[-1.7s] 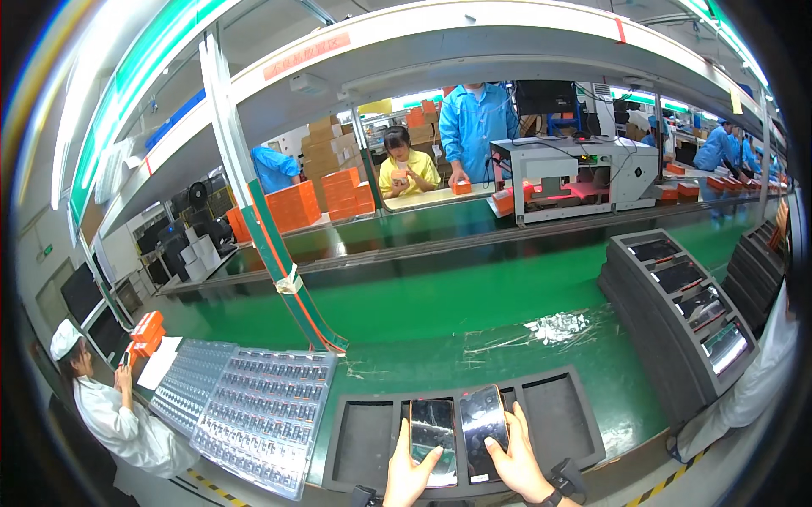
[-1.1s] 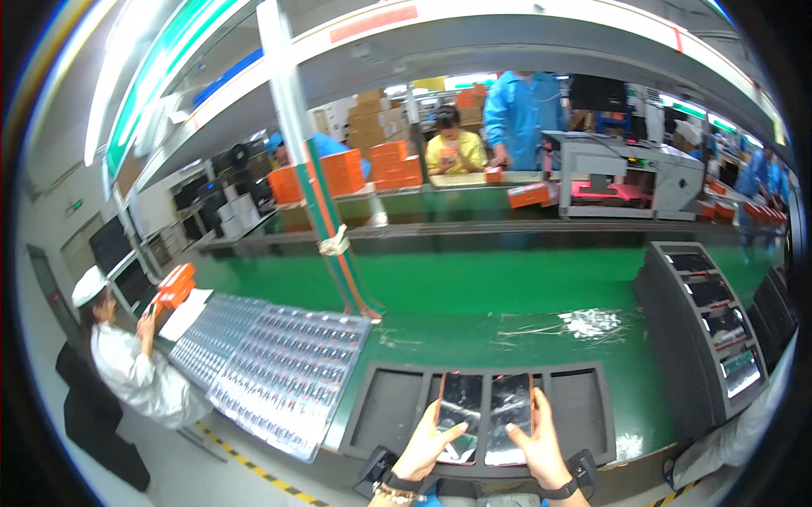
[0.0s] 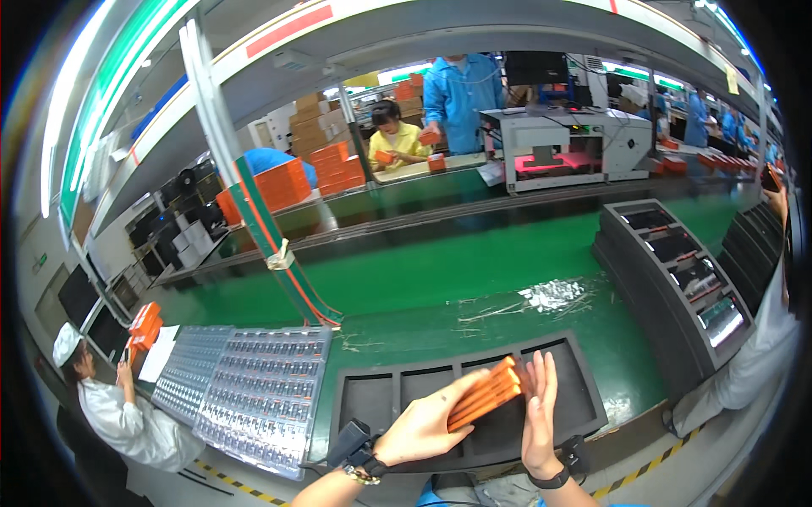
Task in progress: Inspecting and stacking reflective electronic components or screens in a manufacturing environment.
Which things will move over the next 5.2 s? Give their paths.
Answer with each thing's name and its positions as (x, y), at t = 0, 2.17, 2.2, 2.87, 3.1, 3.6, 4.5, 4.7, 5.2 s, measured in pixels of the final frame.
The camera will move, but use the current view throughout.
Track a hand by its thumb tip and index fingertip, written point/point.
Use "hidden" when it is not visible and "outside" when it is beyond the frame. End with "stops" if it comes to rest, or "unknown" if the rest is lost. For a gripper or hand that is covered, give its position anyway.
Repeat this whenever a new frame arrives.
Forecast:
small black SIM card tray: hidden hidden hidden hidden hidden hidden (339, 419) (392, 416) (405, 405)
left hand: (476, 428)/(480, 369) (273, 433)/(271, 434) (271, 431)/(269, 433) (265, 429)/(263, 431) (252, 426)/(251, 429) (248, 421)/(247, 424) (337, 427)/(335, 417) (392, 423)/(390, 412) (401, 410)/(397, 407)
right hand: (535, 399)/(548, 355) (544, 389)/(536, 370) (544, 389)/(536, 370) (545, 390)/(535, 371) (544, 391)/(535, 372) stops

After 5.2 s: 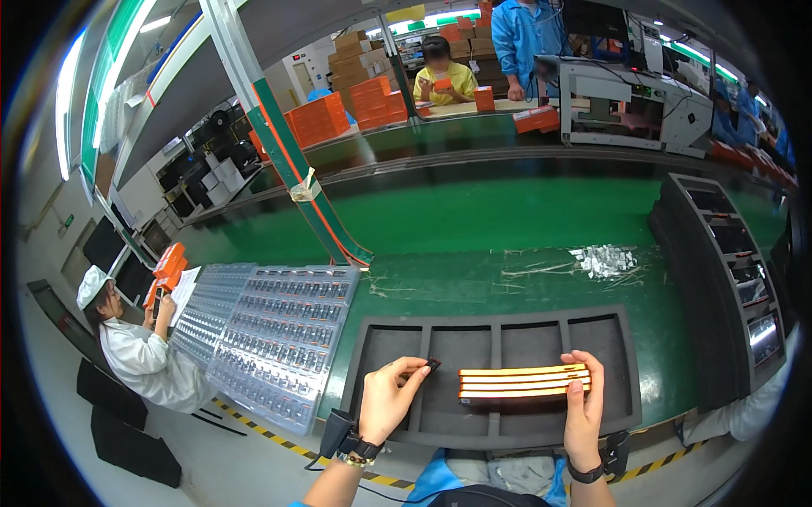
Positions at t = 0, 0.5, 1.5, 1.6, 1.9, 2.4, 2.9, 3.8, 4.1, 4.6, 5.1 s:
orange-edged smartphone: (523, 371) (522, 371) (524, 372) (530, 372) (552, 370) (561, 369) (565, 367) stops
orange-edged smartphone: (523, 379) (522, 379) (523, 380) (529, 380) (551, 378) (561, 376) stops
orange-edged smartphone: (521, 387) (522, 387) (522, 387) (528, 388) (547, 387) (552, 384) (549, 383) (556, 383) stops
orange-edged smartphone: (519, 394) (519, 394) (519, 396) (526, 396) (540, 395) (532, 394) (535, 392) (547, 393) stops
small black SIM card tray: (431, 365) (449, 349) (486, 349) (522, 353) (536, 354) (560, 354) (558, 343) (566, 359) (561, 364) hidden hidden
left hand: (425, 371)/(422, 366) (441, 352)/(437, 345) (479, 352)/(476, 342) (515, 359)/(513, 349) (552, 366)/(556, 357) (550, 349)/(548, 353) (561, 351)/(547, 358) (561, 366)/(551, 363) (551, 370)/(543, 361) (554, 368)/(555, 357) (556, 367)/(551, 364)

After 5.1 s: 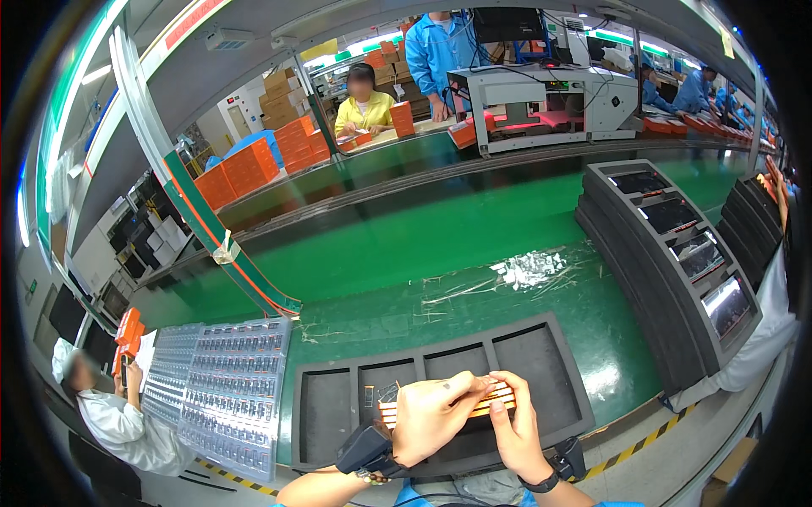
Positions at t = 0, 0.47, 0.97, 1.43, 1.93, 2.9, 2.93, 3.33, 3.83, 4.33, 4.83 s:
orange-edged smartphone: (500, 385) (500, 386) (497, 386) (447, 395) (430, 399) (395, 406) (395, 406) (397, 406) (448, 393) stops
orange-edged smartphone: (496, 393) (496, 393) (499, 393) (448, 403) (431, 406) (395, 412) (395, 412) (395, 413) (450, 401) stops
orange-edged smartphone: (487, 403) (487, 404) (497, 399) (449, 410) (431, 414) (395, 420) (395, 420) (394, 420) (449, 409) stops
orange-edged smartphone: (480, 413) (481, 412) (464, 416) (447, 418) (430, 422) (394, 428) (394, 428) (393, 427) (448, 417) stops
left hand: (481, 390)/(475, 387) (487, 396)/(493, 381) (481, 408)/(485, 390) (370, 373)/(369, 354) (379, 401)/(370, 391) (490, 394)/(486, 385) (491, 394)/(487, 385) (490, 406)/(496, 394) (397, 381)/(398, 363) (393, 402)/(385, 391) (380, 400)/(377, 396)

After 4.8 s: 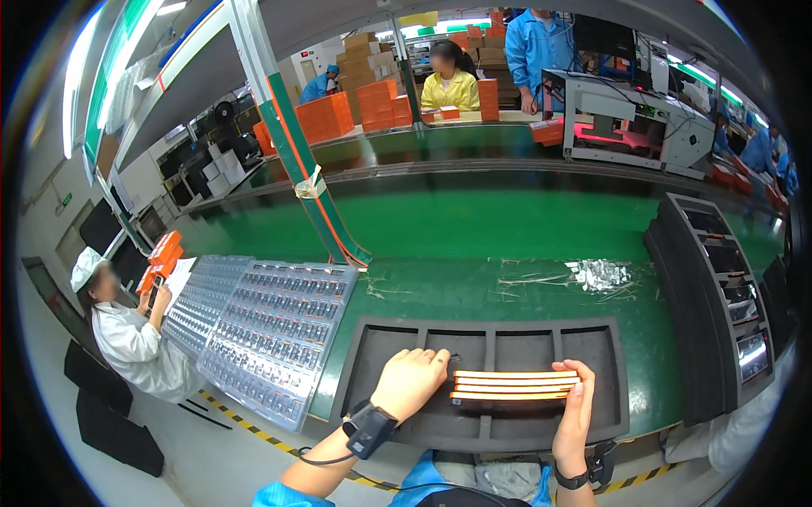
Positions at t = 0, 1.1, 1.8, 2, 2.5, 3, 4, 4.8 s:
orange-edged smartphone: (515, 374) (518, 375) (472, 374) (473, 375) (497, 374) (521, 374) (518, 376) (501, 375)
orange-edged smartphone: (514, 382) (516, 383) (466, 381) (466, 381) (511, 382) (553, 381) (517, 383) (470, 382)
orange-edged smartphone: (511, 389) (514, 391) (463, 389) (463, 389) (512, 390) (559, 388) (514, 391) (463, 389)
orange-edged smartphone: (509, 397) (510, 398) (460, 396) (459, 397) hidden hidden (510, 398) (458, 396)
small black SIM card tray: (450, 360) (476, 365) (562, 376) hidden hidden hidden hidden hidden
small black SIM card tray: (457, 359) (457, 359) (457, 359) (457, 359) (457, 359) (457, 359) (480, 348) hidden
left hand: (437, 368)/(436, 363) (477, 357)/(463, 361) (556, 387)/(556, 378) (556, 387)/(555, 379) (553, 398)/(558, 388) (546, 416)/(562, 385) (484, 355)/(475, 351) (554, 404)/(557, 392)

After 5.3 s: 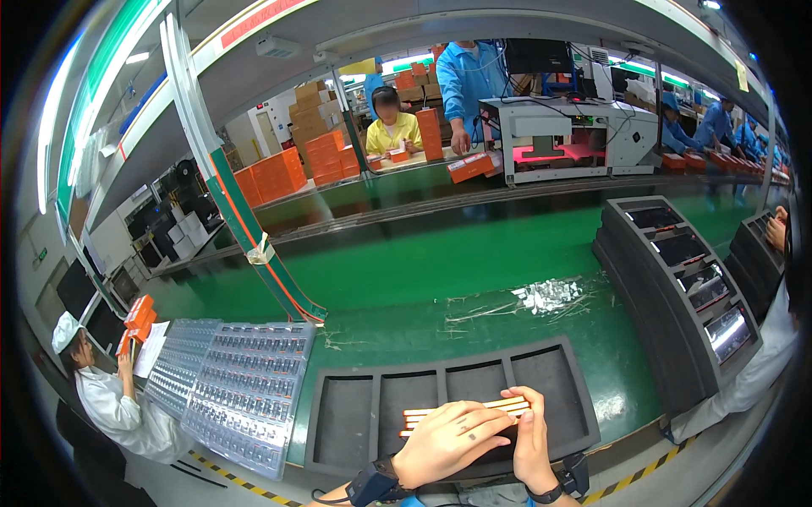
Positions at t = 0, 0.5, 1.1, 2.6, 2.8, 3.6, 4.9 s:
orange-edged smartphone: (514, 413) (506, 415) (496, 416) hidden hidden hidden hidden
orange-edged smartphone: (407, 433) (493, 425) (490, 436) hidden hidden hidden hidden
left hand: (504, 442)/(513, 415) (492, 448)/(510, 421) (468, 444)/(475, 424) (450, 436)/(456, 390) (456, 440)/(457, 398) (454, 441)/(462, 387) (462, 442)/(473, 392)
right hand: (533, 409)/(513, 390) (530, 408)/(514, 389) (529, 409)/(514, 390) (488, 410)/(497, 392) (489, 409)/(498, 391) (485, 408)/(500, 387) (493, 419)/(505, 393)

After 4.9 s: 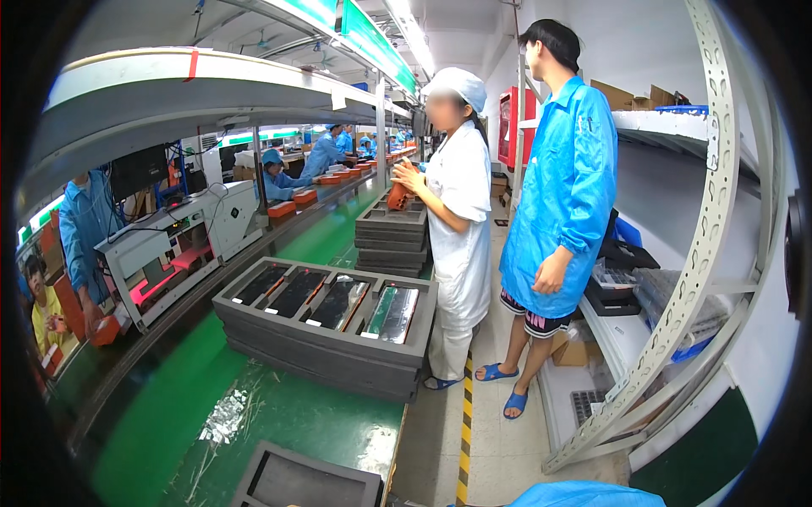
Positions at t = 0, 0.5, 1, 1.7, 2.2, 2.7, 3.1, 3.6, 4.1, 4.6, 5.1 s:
orange-edged smartphone: hidden hidden hidden outside outside (230, 493) outside outside (290, 494) (302, 496) hidden
right hand: outside outside outside outside outside outside outside outside (310, 504)/(294, 468) (317, 489)/(301, 467) unknown

